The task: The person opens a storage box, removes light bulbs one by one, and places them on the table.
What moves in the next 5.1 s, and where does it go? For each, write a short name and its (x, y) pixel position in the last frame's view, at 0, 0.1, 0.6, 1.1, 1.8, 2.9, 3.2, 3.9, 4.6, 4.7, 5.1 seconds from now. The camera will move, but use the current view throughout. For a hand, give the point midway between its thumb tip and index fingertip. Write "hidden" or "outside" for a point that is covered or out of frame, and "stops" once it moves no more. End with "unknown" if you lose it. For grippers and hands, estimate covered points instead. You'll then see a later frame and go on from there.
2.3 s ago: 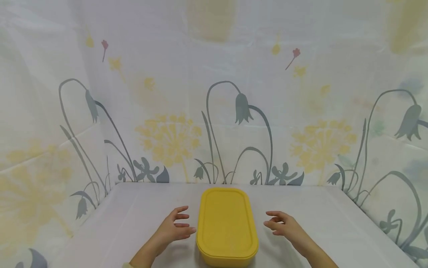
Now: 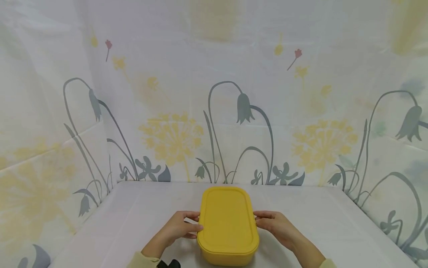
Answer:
yellow plastic box lid: (227, 220) (227, 220) (226, 212) (220, 205) (208, 198) (182, 199) (173, 201) (155, 208) (150, 222) (150, 225) (149, 228)
left hand: (205, 221) (205, 220) (202, 213) (196, 206) (183, 198) (157, 200) (148, 203) (131, 207) (127, 224) (126, 226) unknown
right hand: (256, 215) (255, 214) (253, 211) (248, 204) (235, 201) (210, 203) (200, 205) (180, 214) (174, 228) (174, 230) (174, 236)

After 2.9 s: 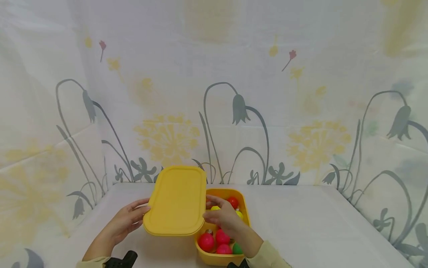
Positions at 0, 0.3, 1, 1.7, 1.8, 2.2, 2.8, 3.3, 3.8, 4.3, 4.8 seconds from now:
yellow plastic box lid: (178, 200) (169, 202) (150, 210) (146, 225) (145, 227) stops
left hand: (153, 202) (144, 204) (127, 209) (122, 227) (122, 229) unknown
right hand: (206, 204) (197, 206) (176, 216) (170, 230) (170, 232) (170, 237) (170, 227) (178, 210) (189, 199) (200, 193) (207, 191)

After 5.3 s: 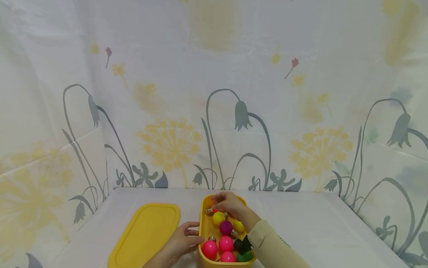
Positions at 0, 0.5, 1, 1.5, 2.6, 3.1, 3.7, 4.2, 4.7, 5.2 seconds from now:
yellow light bulb: (219, 218) (219, 218) (218, 219) (213, 220) (217, 207) (226, 202) (235, 202) (243, 202) (253, 202) (262, 206)
right hand: (213, 203) (220, 212) (220, 216) (215, 217) (219, 203) (228, 199) (237, 199) (244, 200) (254, 200) (264, 203)

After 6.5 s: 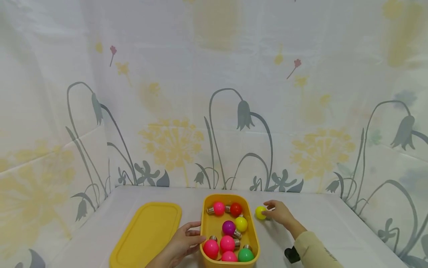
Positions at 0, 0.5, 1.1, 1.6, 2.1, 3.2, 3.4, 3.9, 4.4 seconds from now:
pink light bulb: (218, 209) (218, 209) (218, 209) (218, 209) (218, 209) (215, 214) (213, 217) (211, 212) (219, 204)
right hand: (265, 208) (264, 197) (251, 191) (238, 188) (226, 191) (217, 213) (215, 215) (213, 211) (222, 202)

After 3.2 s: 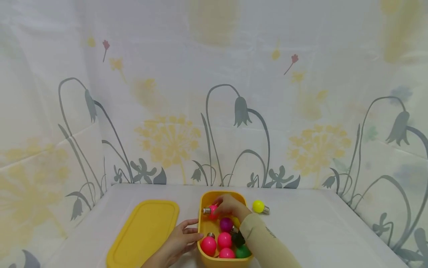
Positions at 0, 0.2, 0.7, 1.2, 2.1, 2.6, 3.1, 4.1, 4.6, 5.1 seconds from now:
pink light bulb: (213, 211) (210, 214) (208, 209) (217, 201) (242, 195) (253, 201) (265, 205) (278, 213) stops
right hand: (215, 210) (213, 212) (211, 208) (219, 199) (242, 195) (254, 199) (266, 201) (278, 210) (279, 209) (280, 204)

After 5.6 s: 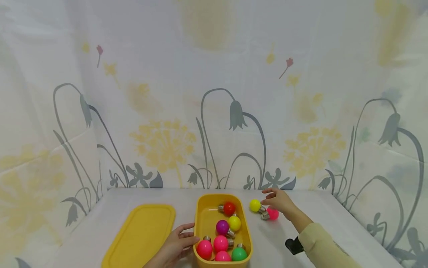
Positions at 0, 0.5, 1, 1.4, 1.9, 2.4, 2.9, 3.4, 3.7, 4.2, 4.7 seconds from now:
red light bulb: (228, 208) (228, 208) (228, 208) (228, 208) (228, 208) (205, 219) (205, 219) (204, 216) (207, 214) (221, 211) (239, 212)
right hand: (263, 198) (248, 191) (231, 191) (223, 194) (220, 196) (209, 215) (207, 218) (207, 212) (210, 211) (224, 209) (241, 210)

